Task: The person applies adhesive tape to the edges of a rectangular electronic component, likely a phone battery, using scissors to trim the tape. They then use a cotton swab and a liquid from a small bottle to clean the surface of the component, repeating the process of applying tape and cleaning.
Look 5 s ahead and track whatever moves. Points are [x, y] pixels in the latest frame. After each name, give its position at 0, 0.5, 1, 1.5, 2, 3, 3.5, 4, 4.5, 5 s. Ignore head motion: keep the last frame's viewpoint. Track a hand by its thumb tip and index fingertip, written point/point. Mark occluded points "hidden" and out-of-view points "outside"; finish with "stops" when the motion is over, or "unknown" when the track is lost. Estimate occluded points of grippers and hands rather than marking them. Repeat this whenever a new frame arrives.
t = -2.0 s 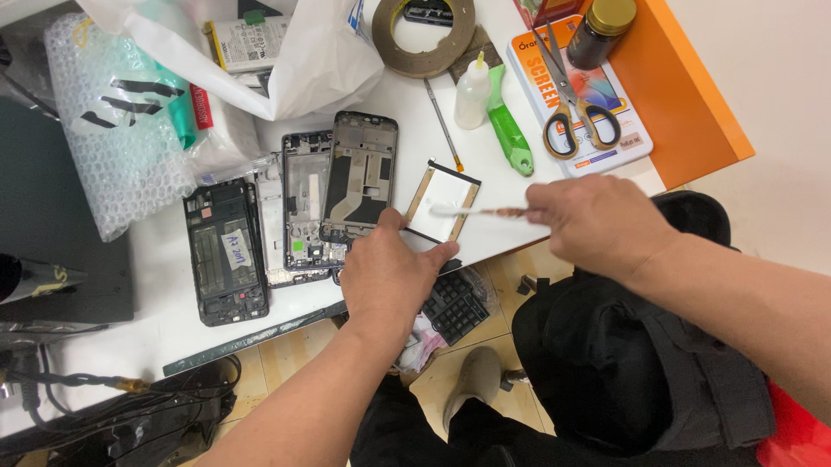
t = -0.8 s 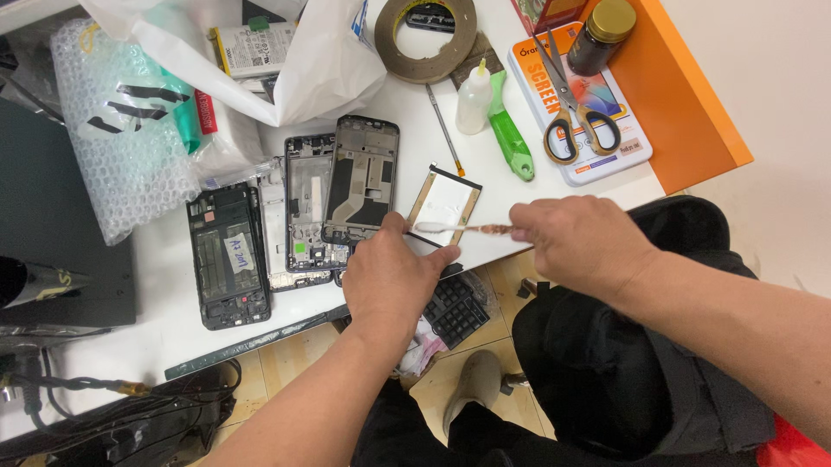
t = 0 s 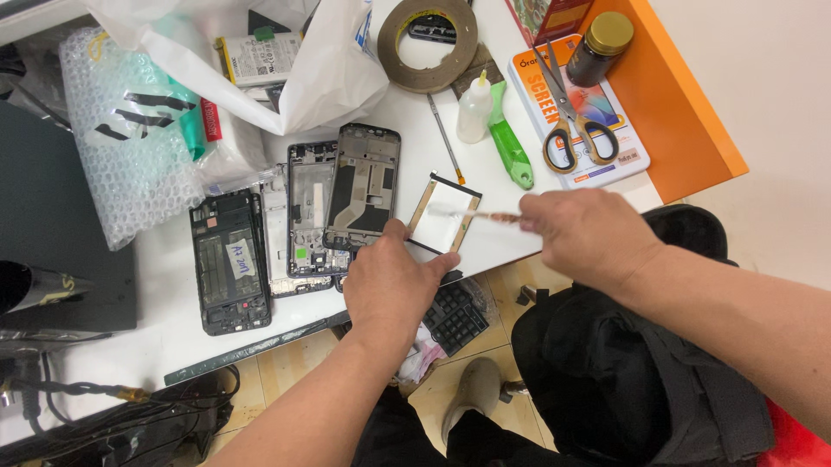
white toothbrush with taped handle: [510, 218] [541, 190] [581, 99] [568, 104] [583, 99] [594, 119] stops
scissors with tan and black handles: [567, 115] [567, 115] [567, 115] [567, 115] [567, 115] [559, 136] [554, 187] [494, 162] [502, 171] [508, 163]
left hand: [455, 263]/[407, 242] [457, 262]/[405, 251] [464, 264]/[407, 256] [459, 268]/[407, 254] [457, 270]/[415, 265] [437, 280]/[408, 255] [437, 265]/[400, 233] [444, 252]/[418, 220] [460, 257]/[415, 224] [464, 259]/[417, 221]
right hand: [527, 226]/[536, 226] [567, 203]/[573, 200] [588, 107]/[592, 90] [562, 134]/[571, 126] [569, 139]/[605, 100] [556, 144]/[571, 143] [520, 197]/[523, 187] [471, 172]/[479, 160] [480, 178]/[490, 173] [481, 175]/[490, 173]

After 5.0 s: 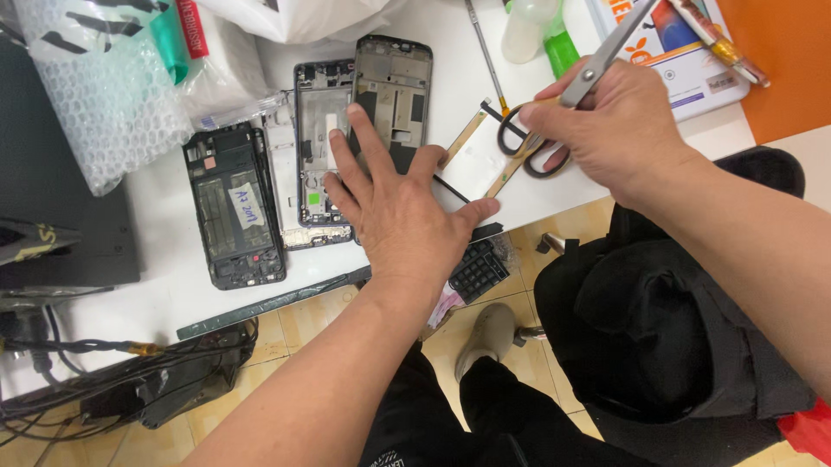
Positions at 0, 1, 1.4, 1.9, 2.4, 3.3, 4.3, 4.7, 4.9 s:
scissors with tan and black handles: [580, 87] [551, 95] [571, 81] [552, 108] [582, 93] [571, 79] [557, 94] [623, 77] [605, 195]
right hand: [524, 111]/[534, 110] [501, 133]/[510, 131] [517, 109]/[525, 104] [505, 144]/[517, 141] [525, 121]/[531, 119] [512, 106]/[524, 104] [500, 110]/[514, 107] [569, 97]/[572, 100] [574, 201]/[591, 232]

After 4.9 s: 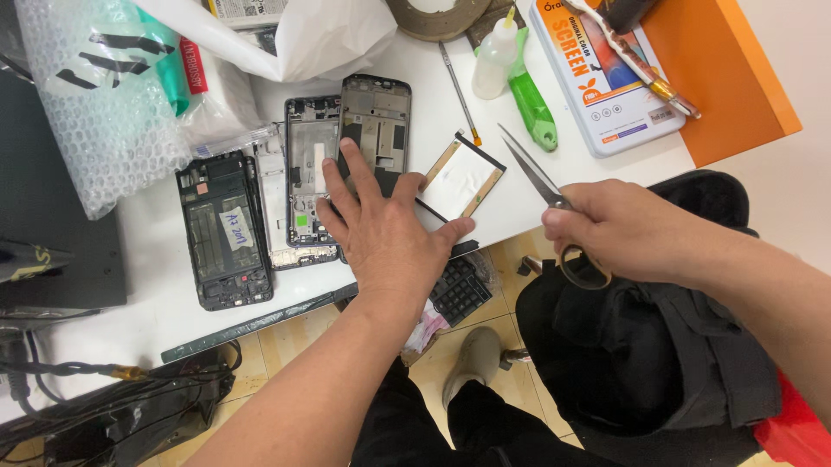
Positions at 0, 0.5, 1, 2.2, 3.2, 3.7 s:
white toothbrush with taped handle: [636, 62] [636, 62] [635, 93] [561, 122] [540, 181] [521, 186]
scissors with tan and black handles: [558, 206] [582, 95] [568, 104] stops
right hand: [544, 217]/[561, 244] [587, 94]/[596, 74] [652, 126]/[666, 118] [557, 110]/[550, 126] [539, 191]/[549, 178] [516, 197]/[513, 192]

